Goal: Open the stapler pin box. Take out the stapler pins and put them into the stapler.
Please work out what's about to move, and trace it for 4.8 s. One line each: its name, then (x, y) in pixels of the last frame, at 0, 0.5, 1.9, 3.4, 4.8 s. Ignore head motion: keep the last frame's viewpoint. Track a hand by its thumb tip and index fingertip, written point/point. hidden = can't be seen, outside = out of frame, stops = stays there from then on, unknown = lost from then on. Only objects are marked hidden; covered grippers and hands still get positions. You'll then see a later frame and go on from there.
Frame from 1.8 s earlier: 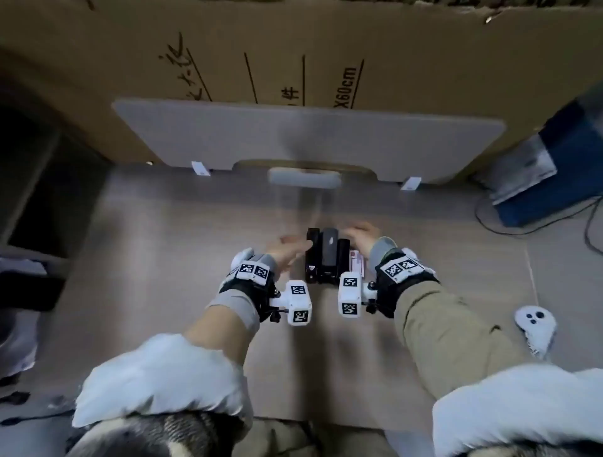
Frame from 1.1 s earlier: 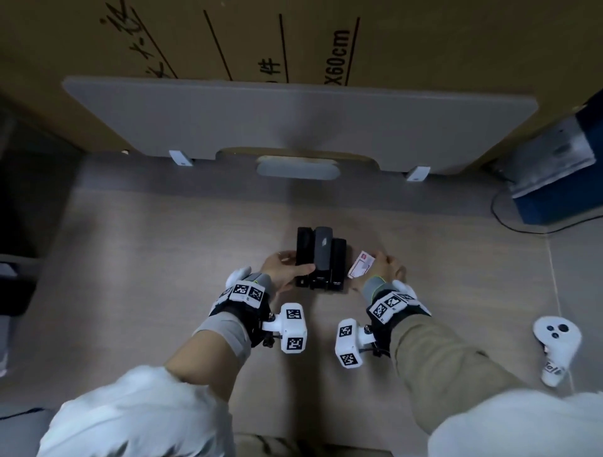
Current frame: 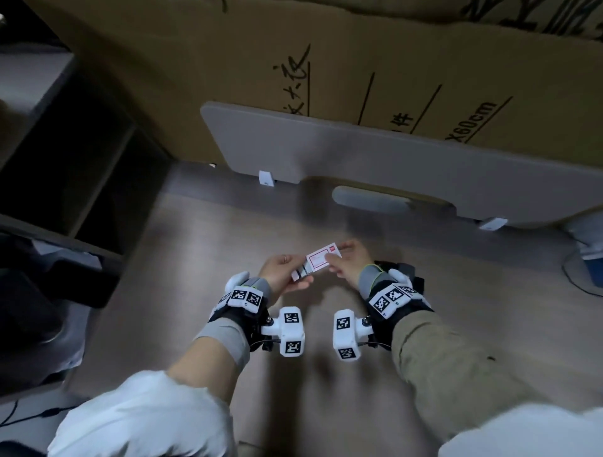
red and white staple box: (322, 257) (315, 271) (288, 250) stops
white inner staple tray: (301, 271) (295, 261) (312, 257) stops
glossy black stapler: (383, 267) (383, 267) (383, 267) (331, 293) (290, 276)
left hand: (304, 257)/(310, 262) (288, 258)/(285, 250) (283, 251)/(278, 237) (318, 271)/(320, 273) (262, 254)/(283, 268)
right hand: (326, 256)/(334, 250) (326, 275)/(326, 270) (321, 264)/(327, 255) (342, 292)/(335, 271) (314, 290)/(306, 279)

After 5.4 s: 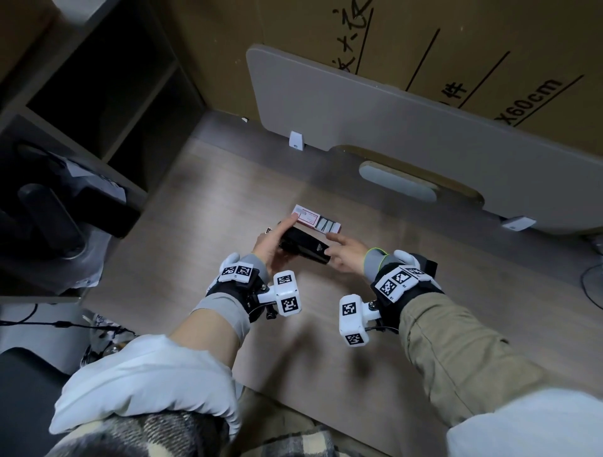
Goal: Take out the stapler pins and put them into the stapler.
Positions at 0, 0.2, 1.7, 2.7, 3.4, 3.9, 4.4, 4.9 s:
red and white staple box: (307, 216) (307, 216) (307, 216) (320, 220) (336, 223) (337, 226) (336, 222) (333, 220)
white inner staple tray: (329, 226) (329, 226) (329, 226) (339, 227) (349, 230) (356, 233) (363, 230) (351, 223)
glossy black stapler: (305, 243) (319, 260) (322, 257) (344, 262) stops
left hand: (300, 216)/(298, 227) (307, 222)/(317, 238) (290, 243)/(293, 233) (305, 224)/(308, 211) (326, 230)/(329, 216) (326, 229)/(328, 215) stops
right hand: (327, 252)/(325, 234) (312, 259)/(306, 234) (323, 267)/(322, 252) (346, 226)/(353, 225) unknown

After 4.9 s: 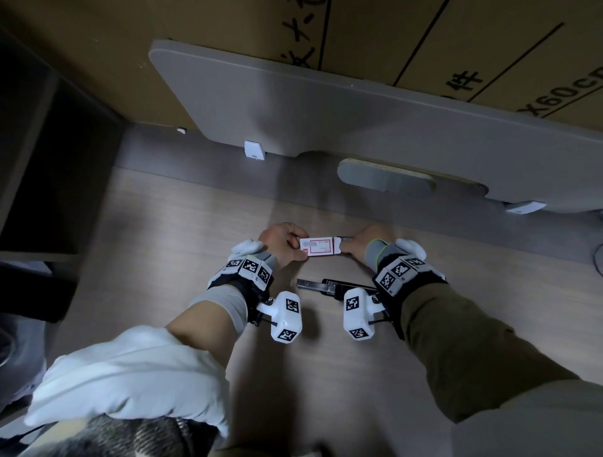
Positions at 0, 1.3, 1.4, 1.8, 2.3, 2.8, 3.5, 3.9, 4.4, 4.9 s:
white inner staple tray: (339, 245) (355, 243) stops
silver strip of staples: hidden (293, 275) (291, 274) (284, 266) (293, 284) (264, 292) hidden hidden hidden hidden
silver strip of staples: hidden hidden hidden (312, 268) (306, 277) (300, 285) (304, 283) (304, 285) (306, 283) (299, 282)
left hand: (306, 258)/(306, 240) (287, 274)/(284, 269) (285, 273)/(283, 268) (276, 263)/(272, 261) (289, 282)/(286, 274) (263, 292)/(257, 287) (270, 285)/(263, 280) (270, 279)/(263, 273) (271, 279)/(263, 273) (272, 284)/(264, 278)
right hand: (337, 244)/(356, 248) (296, 281)/(298, 274) (293, 280)/(298, 280) (312, 278)/(319, 276) (316, 292)/(309, 281) (299, 285)/(310, 288) (303, 286)/(306, 280) (304, 288)/(308, 285) (296, 291)/(311, 275) (299, 286)/(306, 282)

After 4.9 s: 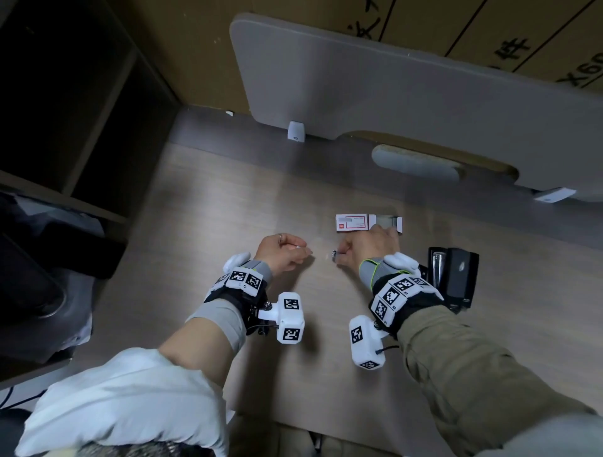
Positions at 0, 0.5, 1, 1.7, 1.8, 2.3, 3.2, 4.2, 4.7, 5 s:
glossy black stapler: (336, 256) (336, 256) (336, 256) (336, 256) (336, 256) (336, 256) (336, 256) (336, 256) (336, 256) (368, 260)
silver strip of staples: hidden (329, 242) (332, 246) (337, 240) (336, 242) (315, 255) (324, 257) (336, 256) (342, 255) (343, 255)
silver strip of staples: (336, 253) (336, 238) (338, 239) (342, 240) (341, 242) (341, 254) (341, 255) hidden hidden hidden
left hand: (312, 252)/(304, 246) (328, 242)/(324, 245) (331, 239)/(329, 248) (335, 232)/(328, 243) (335, 235)/(329, 245) (315, 241)/(320, 249) (326, 247)/(329, 252) (351, 237)/(350, 232) (341, 249)/(332, 244) (346, 257)/(341, 257)
right hand: (337, 255)/(343, 253) (340, 237)/(342, 239) (332, 240)/(343, 246) (336, 245)/(341, 231) (336, 247)/(339, 231) (345, 254)/(347, 250) (344, 259)/(348, 242) (350, 240)/(351, 234) (358, 252)/(360, 245) (359, 253)/(360, 249)

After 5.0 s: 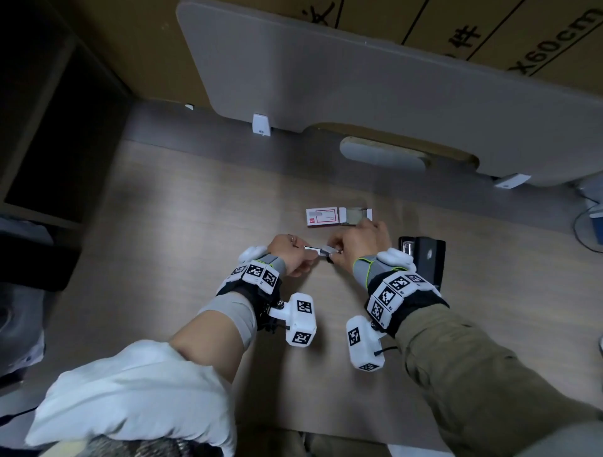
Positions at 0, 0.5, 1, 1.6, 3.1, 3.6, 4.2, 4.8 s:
glossy black stapler: (328, 254) (328, 254) (326, 255) (342, 256) (360, 249) (359, 252) (362, 254) (364, 253)
left hand: (317, 252)/(312, 252) (313, 252)/(313, 251) (313, 253)/(311, 251) (321, 251)/(309, 250) (330, 233)/(339, 244) (330, 239)/(338, 246) (326, 254)/(332, 251) (331, 259)/(337, 260)
right hand: (330, 247)/(331, 243) (332, 253)/(330, 249) (335, 253)/(334, 247) (342, 276)/(342, 238) (365, 258)/(365, 243) (365, 262)/(361, 243) (362, 265)/(383, 259) (360, 267)/(388, 272)

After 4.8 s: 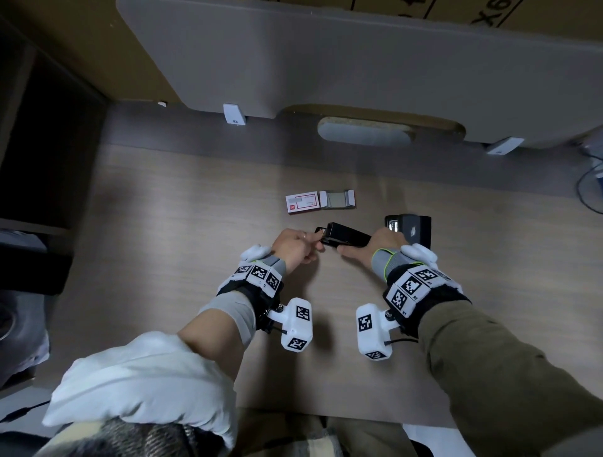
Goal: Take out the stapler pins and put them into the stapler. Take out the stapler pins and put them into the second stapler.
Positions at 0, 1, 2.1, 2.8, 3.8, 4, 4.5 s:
glossy black stapler: (346, 236) (346, 238) (346, 237) (488, 240) (464, 245) stops
gray and black stapler: (411, 229) (411, 229) (411, 229) (411, 246) (330, 258) (315, 254) (298, 251)
left hand: (312, 245)/(319, 245) (317, 240)/(325, 240) (307, 228)/(311, 227) (427, 236)/(399, 226) (337, 242)/(324, 262) (296, 258)/(302, 240) (275, 272)/(278, 244)
right hand: (341, 250)/(371, 253) (349, 251)/(373, 256) (346, 242)/(350, 225) (478, 228)/(488, 237) (336, 266)/(333, 246) (322, 261)/(314, 248) (328, 239)/(319, 219)

